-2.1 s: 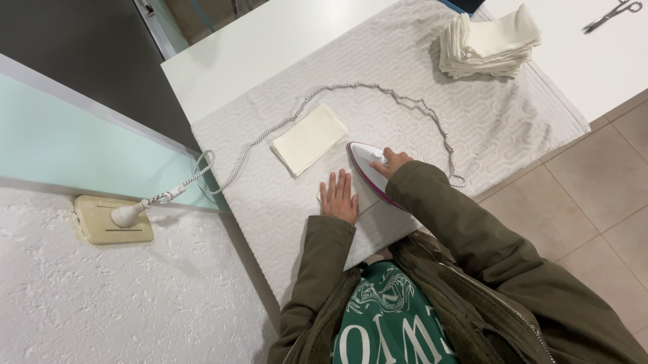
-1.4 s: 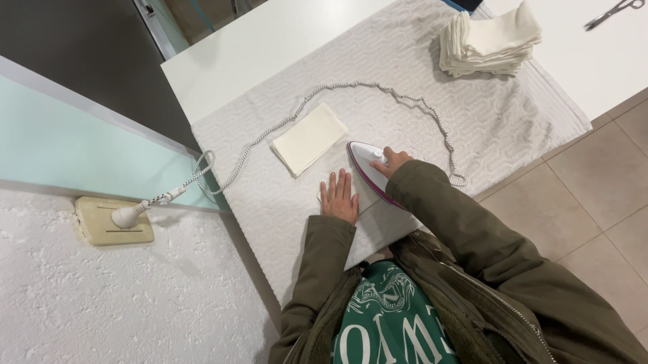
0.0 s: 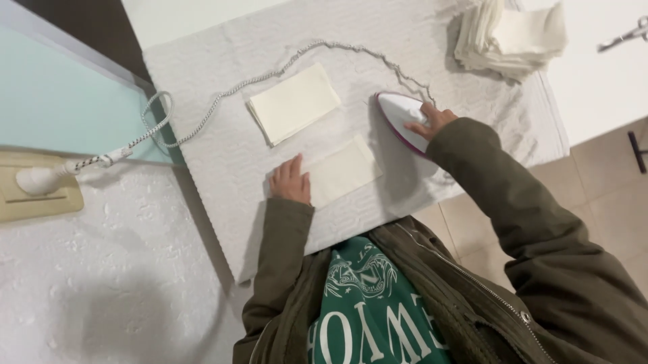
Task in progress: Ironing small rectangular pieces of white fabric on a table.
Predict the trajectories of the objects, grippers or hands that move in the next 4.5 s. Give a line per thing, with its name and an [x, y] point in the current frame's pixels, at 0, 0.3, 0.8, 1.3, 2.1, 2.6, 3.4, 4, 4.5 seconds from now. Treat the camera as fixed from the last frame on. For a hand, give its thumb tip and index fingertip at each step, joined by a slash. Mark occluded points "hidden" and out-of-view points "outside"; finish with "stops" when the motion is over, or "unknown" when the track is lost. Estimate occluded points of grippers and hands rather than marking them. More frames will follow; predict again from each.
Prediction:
white and purple iron: [409, 121] [377, 156] [355, 159] [345, 163] [337, 174] [335, 178] [335, 165] [336, 181] [330, 182]
left hand: [307, 174]/[300, 154] [310, 175]/[300, 173] [300, 185]/[294, 179] [286, 194]/[276, 184] [265, 204]/[263, 190] [263, 207]/[267, 193] [264, 208]/[269, 194] [268, 207]/[270, 191] [295, 185]/[273, 166]
right hand: [406, 127]/[421, 111] [381, 170]/[382, 145] [360, 172]/[359, 149] [348, 176]/[347, 151] [343, 188]/[340, 166] [337, 188]/[336, 163] [334, 173]/[340, 149] [336, 180]/[346, 169] [329, 185]/[343, 176]

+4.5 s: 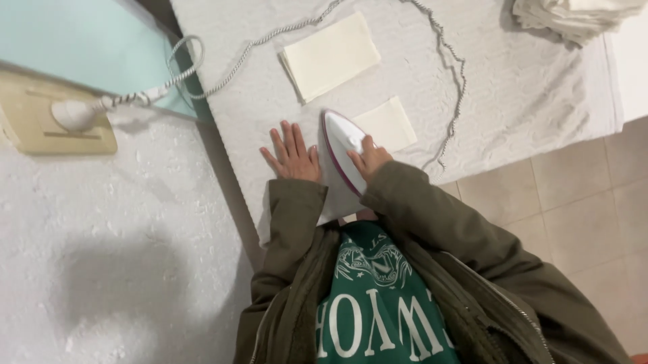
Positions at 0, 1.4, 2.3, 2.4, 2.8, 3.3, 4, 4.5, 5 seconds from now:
white and purple iron: [349, 151] [352, 154] [364, 141] [360, 132] [369, 131] [371, 132] [382, 124] [390, 117] [395, 125]
left hand: [314, 151]/[294, 128] [314, 153]/[300, 128] [335, 155]/[325, 129] [335, 155]/[326, 129] [336, 155]/[327, 128] [347, 150]/[343, 124] stops
right hand: [349, 154]/[364, 146] [353, 150]/[367, 142] [365, 137]/[379, 136] [364, 129]/[380, 128] [373, 129]/[385, 130] [373, 128]/[389, 127] [384, 119]/[399, 120] [394, 109]/[410, 111] [401, 114]/[414, 115]

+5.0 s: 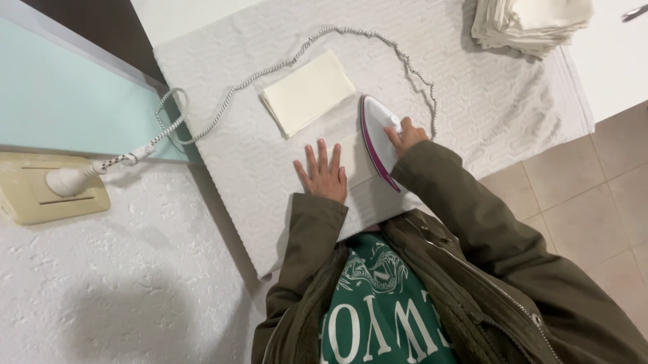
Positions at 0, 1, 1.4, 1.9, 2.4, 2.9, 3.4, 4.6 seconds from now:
white and purple iron: [383, 138] [369, 139] [379, 145] [380, 138] [419, 130] [386, 147] [378, 136] [323, 165]
left hand: [342, 167]/[336, 143] [346, 168]/[339, 142] [347, 169]/[338, 143] [346, 168]/[339, 143] [331, 175]/[321, 150] [299, 178]/[286, 157] [297, 179]/[285, 158] [291, 181]/[287, 163]
right hand: [386, 127]/[400, 126] [373, 133]/[387, 132] [381, 135]/[395, 134] [385, 134]/[400, 134] [420, 124]/[432, 126] [390, 134]/[402, 131] [384, 129]/[396, 132] [325, 167]/[341, 158]

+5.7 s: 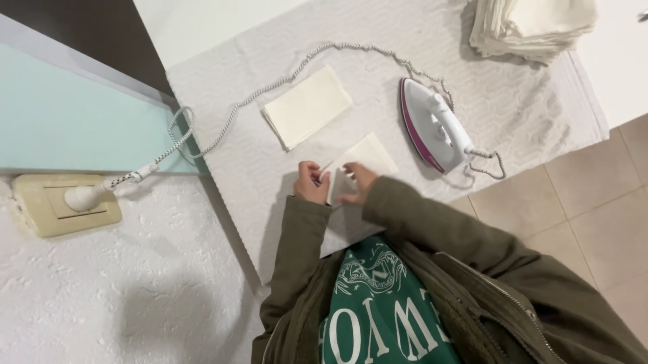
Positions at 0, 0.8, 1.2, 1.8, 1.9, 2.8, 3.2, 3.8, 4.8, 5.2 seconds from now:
white and purple iron: [433, 126] [433, 126] [433, 126] [433, 126] [433, 126] [433, 126] [433, 126] [433, 126] [402, 147] [385, 160]
white rectangular fabric piece: [358, 165] [331, 164] [315, 118] [310, 110] stops
white rectangular fabric piece: [553, 15] [553, 15] [553, 15] [553, 15] [559, 20] [364, 142] [366, 168] [345, 172] [324, 191] [324, 191]
left hand: [329, 171]/[318, 167] [306, 175]/[307, 163] [294, 144]/[284, 128] [272, 155]/[261, 143] [271, 157]/[260, 144] [347, 148]/[356, 126] [340, 165]/[352, 147] [318, 176]/[317, 169] [320, 183]/[309, 169] [321, 179]/[311, 168]
right hand: [342, 193]/[349, 166] [354, 144]/[353, 139] [346, 96]/[350, 85] [510, 21]/[509, 17] [519, 38]/[531, 28] [372, 182]/[368, 176] [391, 140]/[388, 126] [376, 146]/[374, 134] [400, 146]/[416, 141] [385, 153]/[398, 153]

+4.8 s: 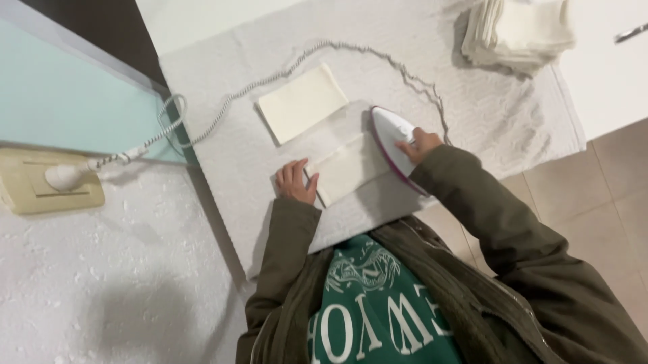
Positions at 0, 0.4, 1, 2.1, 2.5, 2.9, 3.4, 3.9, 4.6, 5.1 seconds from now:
white and purple iron: [399, 145] [382, 156] [369, 163] [338, 173] [338, 176] [332, 167] [338, 177] [331, 168] [332, 166] [342, 176]
left hand: [317, 176]/[306, 161] [318, 172]/[308, 160] [314, 166]/[303, 161] [297, 172]/[295, 166] [303, 176]/[301, 170] [304, 176]/[302, 168] [297, 171]/[297, 163] stops
right hand: [398, 143]/[413, 140] [383, 149]/[395, 150] [368, 156]/[382, 152] [336, 175]/[352, 169] [334, 173]/[350, 167] [332, 170]/[349, 165] [334, 177]/[351, 169] [334, 175]/[351, 169] [337, 172]/[355, 166] [342, 178]/[358, 170]

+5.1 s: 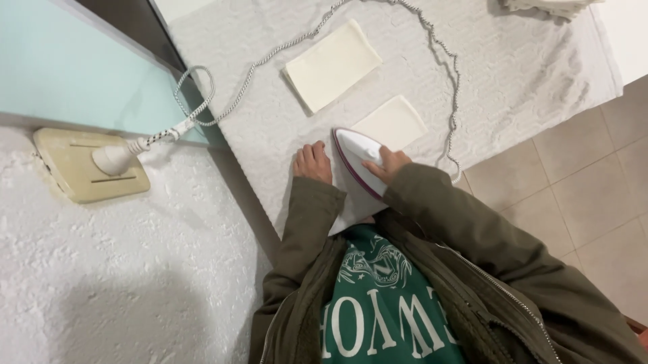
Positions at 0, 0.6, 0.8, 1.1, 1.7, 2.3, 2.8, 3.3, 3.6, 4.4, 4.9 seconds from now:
white and purple iron: [363, 162] [351, 153] [368, 169] [361, 163] [366, 158] [376, 152] [377, 143] [381, 131] [379, 130] [389, 126] [395, 128]
left hand: [321, 155]/[320, 145] [321, 154]/[320, 147] [321, 155]/[320, 147] [317, 156]/[318, 148] [320, 158]/[321, 148] [346, 161]/[347, 150] [342, 158]/[344, 148] [343, 158]/[345, 148] [350, 157]/[347, 145] [366, 150]/[354, 123] [367, 152]/[354, 124]
right hand: [363, 164]/[378, 154] [356, 159]/[373, 152] [365, 167]/[381, 157] [363, 164]/[379, 157] [366, 157]/[383, 152] [373, 147]/[391, 143] [376, 140]/[394, 140] [383, 131]/[399, 132] [383, 129]/[400, 128] [390, 124]/[406, 129] [396, 122]/[413, 126]

